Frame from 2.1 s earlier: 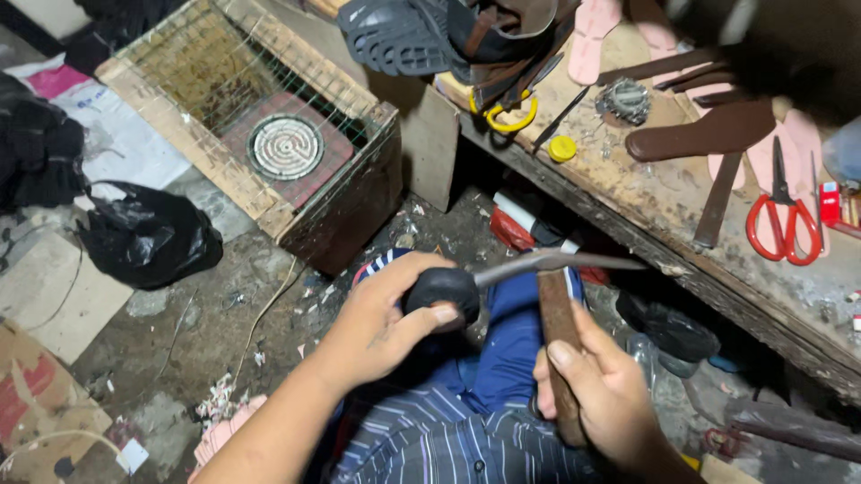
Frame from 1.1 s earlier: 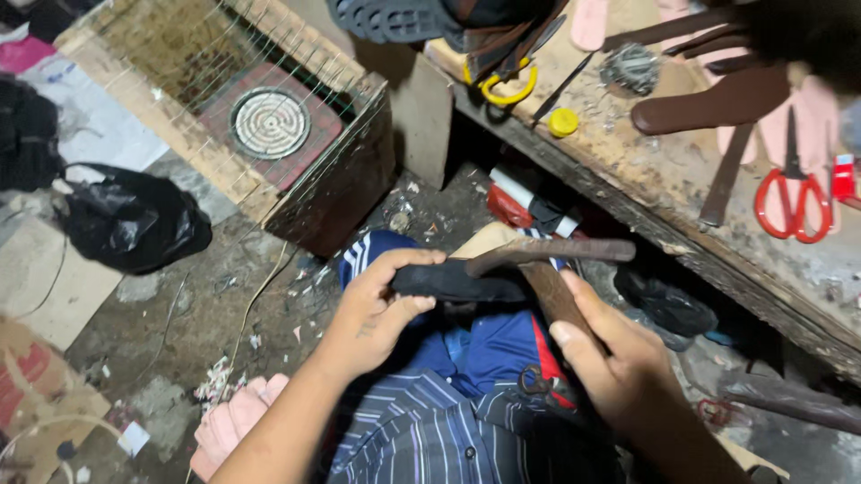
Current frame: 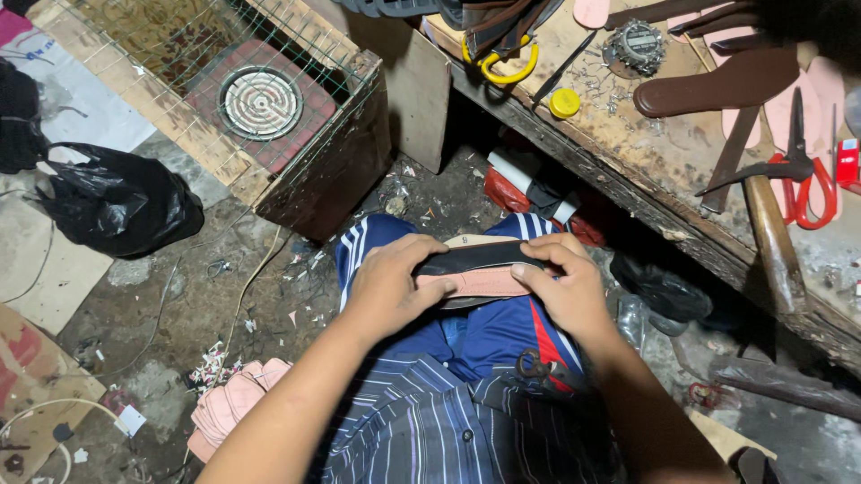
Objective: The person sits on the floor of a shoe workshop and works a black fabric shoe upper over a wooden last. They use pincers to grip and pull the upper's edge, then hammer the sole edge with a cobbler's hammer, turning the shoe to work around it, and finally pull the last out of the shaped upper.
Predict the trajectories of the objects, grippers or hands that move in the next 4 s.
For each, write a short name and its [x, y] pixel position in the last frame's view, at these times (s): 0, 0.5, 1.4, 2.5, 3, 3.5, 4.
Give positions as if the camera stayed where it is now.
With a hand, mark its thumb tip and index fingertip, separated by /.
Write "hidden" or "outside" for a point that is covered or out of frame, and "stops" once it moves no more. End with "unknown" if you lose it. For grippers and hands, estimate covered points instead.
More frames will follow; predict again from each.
black shoe upper on wooden last: [478, 269] [494, 278] [477, 311] [409, 257] [453, 290] [448, 281] [399, 214]
metal pincers: [554, 372] [554, 372] [554, 372] [559, 357] [522, 350] [520, 327] [453, 259]
left hand: [449, 287]/[439, 253] [444, 270]/[447, 260] [491, 314]/[487, 222] [432, 291]/[394, 193] [464, 315]/[438, 226] [460, 305]/[427, 219] [423, 238]/[366, 156]
right hand: [526, 274]/[531, 254] [544, 272]/[557, 227] [500, 280]/[496, 260] [536, 391]/[525, 329] [529, 385]/[496, 328] [493, 348]/[511, 339] [432, 276]/[435, 259]

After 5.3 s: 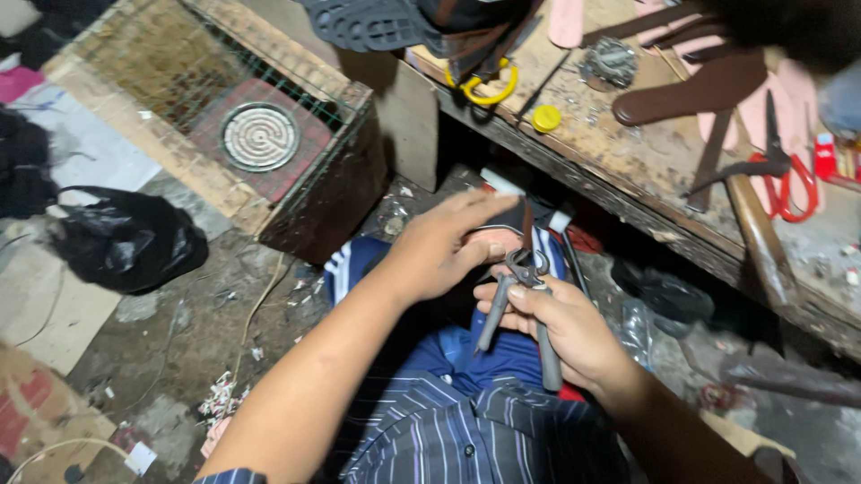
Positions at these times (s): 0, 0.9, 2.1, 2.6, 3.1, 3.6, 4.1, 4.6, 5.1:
black shoe upper on wooden last: [482, 245] [461, 276] [473, 262] [479, 273] [484, 266] [483, 264] [462, 275] [443, 257] [452, 263]
metal pincers: [525, 307] [552, 348] [507, 273] [514, 290] [525, 279] [517, 286] [532, 319] [465, 315] [459, 300]
left hand: [489, 245]/[508, 199] [534, 288]/[527, 253] [477, 259]/[453, 250] [492, 267]/[483, 250] [494, 265]/[478, 247] [480, 275]/[477, 241] [427, 313]/[418, 264] [411, 312]/[430, 263] [429, 306]/[433, 260]
right hand: [514, 289]/[492, 279] [547, 329]/[534, 324] [503, 286]/[525, 279] [521, 321]/[533, 307] [514, 300]/[531, 281] [507, 306]/[516, 286] [495, 329]/[482, 307] [466, 338]/[459, 292] [467, 317]/[461, 279]

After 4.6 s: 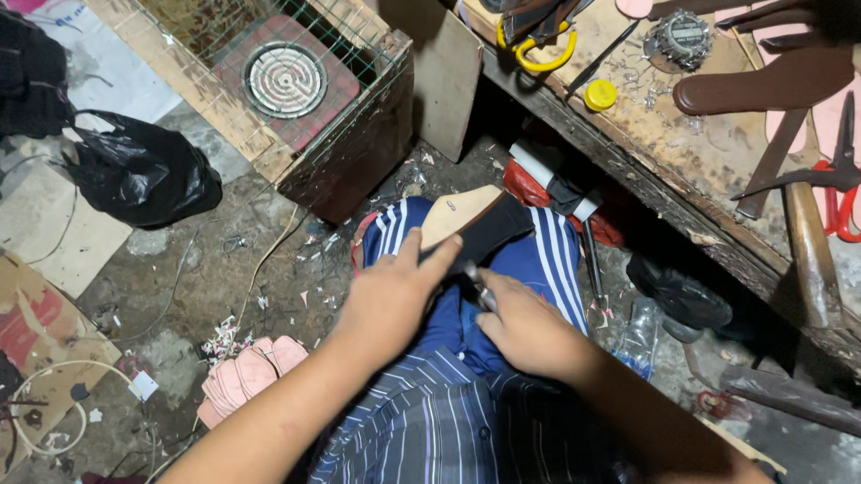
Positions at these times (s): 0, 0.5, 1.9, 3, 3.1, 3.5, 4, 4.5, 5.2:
black shoe upper on wooden last: [468, 231] [477, 239] [472, 236] [476, 238] [476, 241] [478, 242] [480, 240] [484, 237] [488, 234]
metal pincers: [483, 293] [481, 278] [474, 293] [476, 296] [468, 292] [459, 293] [470, 290] [482, 286] [496, 269]
left hand: [428, 284]/[454, 236] [447, 280]/[457, 233] [446, 289]/[457, 236] [447, 299]/[454, 248] [438, 290]/[453, 245] [445, 274]/[449, 236] [456, 272]/[459, 235] [465, 264]/[463, 228] [477, 249]/[463, 221]
right hand: [479, 316]/[477, 269] [485, 296]/[483, 256] [505, 305]/[500, 265] [478, 317]/[483, 294] [472, 304]/[480, 294] [470, 331]/[482, 309] [491, 317]/[501, 298] [481, 313]/[485, 289] [486, 302]/[492, 288]

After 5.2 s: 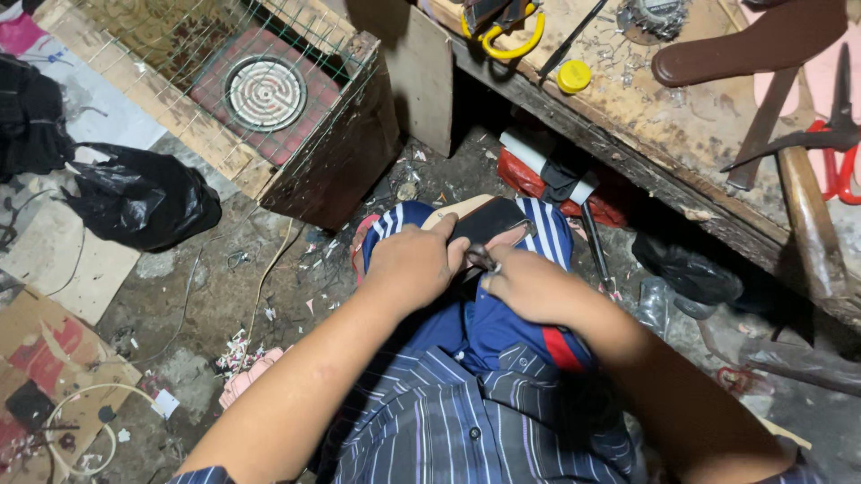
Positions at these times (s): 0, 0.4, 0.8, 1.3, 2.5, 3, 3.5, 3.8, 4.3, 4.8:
black shoe upper on wooden last: [474, 229] [475, 239] [486, 238] [466, 266] [462, 264] [469, 247] [453, 238] [459, 236] [439, 214] [470, 235]
wooden-handled cobbler's hammer: [807, 208] [807, 208] [800, 194] [610, 264] [521, 283] [477, 280] [476, 263] [477, 261] [764, 168] [770, 191]
metal pincers: [486, 262] [494, 327] [518, 359] stops
left hand: [463, 244]/[449, 217] [472, 245]/[436, 252] [492, 239]/[450, 245] [434, 299]/[422, 274] [437, 295]/[416, 267] [442, 291]/[419, 264] [426, 281]/[411, 234] [431, 280]/[411, 234] [410, 253]/[404, 227] [397, 268]/[372, 201]
right hand: [479, 297]/[486, 281] [512, 351]/[516, 329] [745, 239]/[799, 219] [619, 296]/[623, 265] [513, 308]/[517, 262] [497, 317]/[519, 286] [506, 303]/[504, 255] [522, 292]/[518, 245] [734, 207]/[756, 166] [538, 261]/[537, 211]

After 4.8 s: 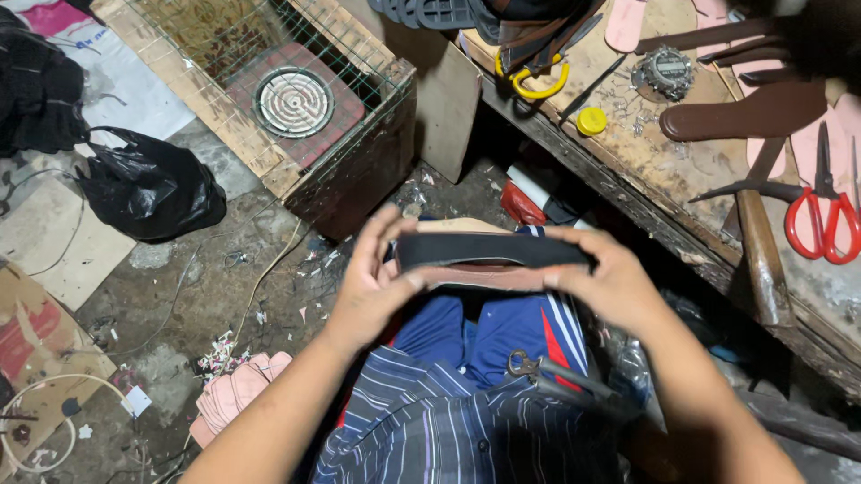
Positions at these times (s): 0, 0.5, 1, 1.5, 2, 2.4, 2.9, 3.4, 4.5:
black shoe upper on wooden last: [484, 255] [462, 248] [475, 254] [475, 253] [480, 250] [486, 261] [483, 240] [489, 244] [501, 257]
metal pincers: [558, 378] [539, 365] [457, 303] [449, 306] [448, 305] [463, 328] [456, 304] [484, 301] [489, 307]
left hand: [416, 278]/[396, 213] [418, 288]/[417, 245] [426, 297]/[434, 263] [428, 295]/[436, 260] [424, 293]/[433, 243] [430, 307]/[442, 253] [439, 274]/[436, 235] [455, 285]/[447, 236] [467, 279]/[484, 240]
right hand: [544, 288]/[546, 241] [520, 372]/[546, 346] [463, 329]/[469, 301] [456, 300]/[467, 289] [460, 330]/[472, 322] [463, 333]/[475, 327] [477, 322]/[488, 309] [483, 309]/[502, 300] [499, 311]/[511, 302]

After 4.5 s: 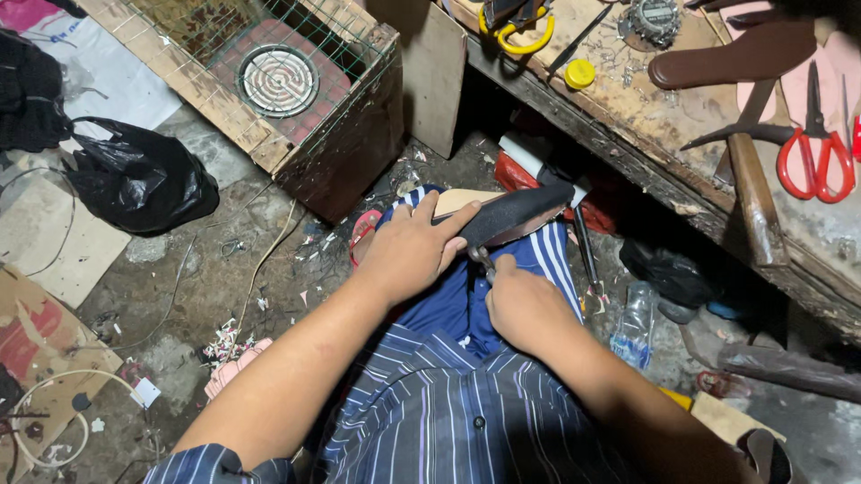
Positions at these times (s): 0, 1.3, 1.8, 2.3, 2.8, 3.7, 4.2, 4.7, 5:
black shoe upper on wooden last: [495, 218] [495, 205] [494, 204] [496, 203] [499, 213] [502, 210] [506, 211] [508, 213] [508, 203]
metal pincers: [484, 262] [496, 245] [501, 243] [509, 240] [525, 246] [511, 252] [519, 241] [526, 256] [543, 286]
left hand: [462, 243]/[477, 202] [474, 231]/[463, 185] [476, 227]/[461, 183] [488, 224]/[479, 180] [485, 241]/[473, 196] [492, 236]/[480, 196] [496, 237]/[480, 196] [496, 243]/[491, 192] [501, 226]/[487, 206]
right hand: [496, 274]/[508, 265] [507, 268]/[523, 257] [511, 261]/[528, 254] [515, 265]/[533, 254] [523, 267]/[532, 254] [526, 275]/[545, 261] [534, 271]/[546, 261] [529, 275]/[546, 250] [522, 282]/[526, 278]

